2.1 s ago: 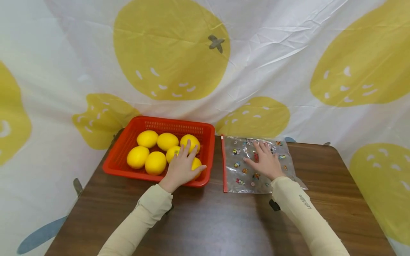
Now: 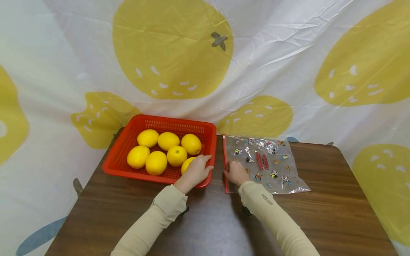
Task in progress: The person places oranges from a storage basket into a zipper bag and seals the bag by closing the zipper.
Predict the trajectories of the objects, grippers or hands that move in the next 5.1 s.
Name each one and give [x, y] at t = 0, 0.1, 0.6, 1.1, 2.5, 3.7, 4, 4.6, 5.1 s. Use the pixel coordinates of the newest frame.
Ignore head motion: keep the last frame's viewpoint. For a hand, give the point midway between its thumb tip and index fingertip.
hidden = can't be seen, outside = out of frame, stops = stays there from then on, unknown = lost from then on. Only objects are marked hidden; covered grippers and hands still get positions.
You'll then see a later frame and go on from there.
right hand: [227, 169] [227, 169] [229, 169] [232, 163] [243, 158] [251, 153] [258, 152] [274, 145] [277, 144]

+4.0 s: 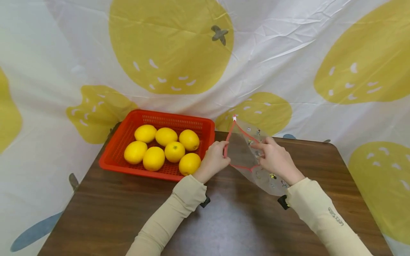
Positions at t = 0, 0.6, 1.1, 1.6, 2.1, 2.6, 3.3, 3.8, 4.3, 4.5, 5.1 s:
left hand: [229, 149] [230, 150] [230, 147] [231, 151] [233, 153] [232, 154] [201, 154] [200, 160] stops
right hand: [256, 149] [272, 142] [276, 141] [274, 141] [262, 143] [254, 146] [249, 150] stops

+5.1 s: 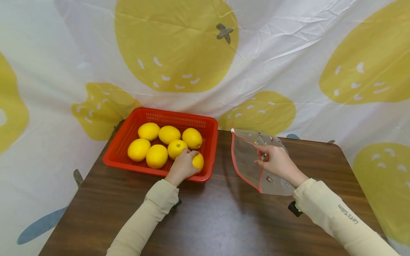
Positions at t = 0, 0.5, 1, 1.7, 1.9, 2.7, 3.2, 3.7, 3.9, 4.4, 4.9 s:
yellow orange: [194, 161] [196, 157] [197, 152] [207, 150] [215, 149] [239, 155] [240, 155] [239, 158] [245, 160] [269, 161] [269, 161]
left hand: [202, 160] [202, 155] [201, 150] [208, 146] [216, 145] [239, 150] [243, 152] [244, 157] [245, 152] [231, 146] [198, 140]
right hand: [253, 152] [254, 152] [254, 151] [254, 151] [254, 151] [254, 150] [254, 149] [254, 148] [255, 146] [263, 140] [263, 141]

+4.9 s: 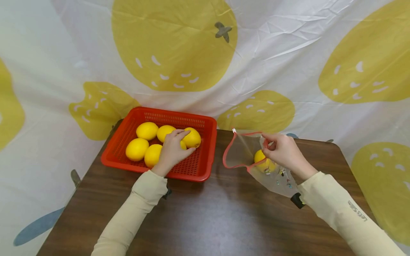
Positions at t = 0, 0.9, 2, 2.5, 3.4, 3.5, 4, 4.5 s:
yellow orange: [154, 156] [154, 156] [156, 155] [157, 156] [157, 157] [158, 156] [158, 152] [157, 147]
left hand: [196, 139] [163, 147] [165, 151] [166, 154] [166, 152] [166, 151] [166, 147] [164, 143]

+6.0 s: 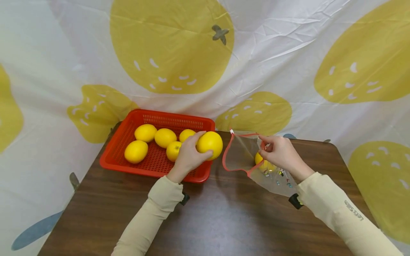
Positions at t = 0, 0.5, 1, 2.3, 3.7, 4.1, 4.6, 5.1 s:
yellow orange: [209, 145] [226, 149] [235, 151] [258, 164] stops
left hand: [211, 141] [226, 143] [234, 145] [228, 141] [185, 139] [184, 143] [185, 146] [186, 147]
right hand: [258, 142] [257, 142] [256, 142] [261, 134] stops

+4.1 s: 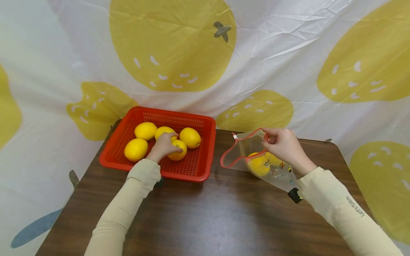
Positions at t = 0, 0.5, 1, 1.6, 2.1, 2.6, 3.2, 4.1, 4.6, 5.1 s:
yellow orange: [177, 150] [177, 150] [178, 151] [178, 151] [177, 152] [176, 153] [178, 149] [207, 145] [223, 145] [233, 148]
left hand: [184, 141] [186, 145] [186, 146] [186, 146] [185, 147] [184, 149] [187, 146] [211, 141] [224, 140] [233, 143]

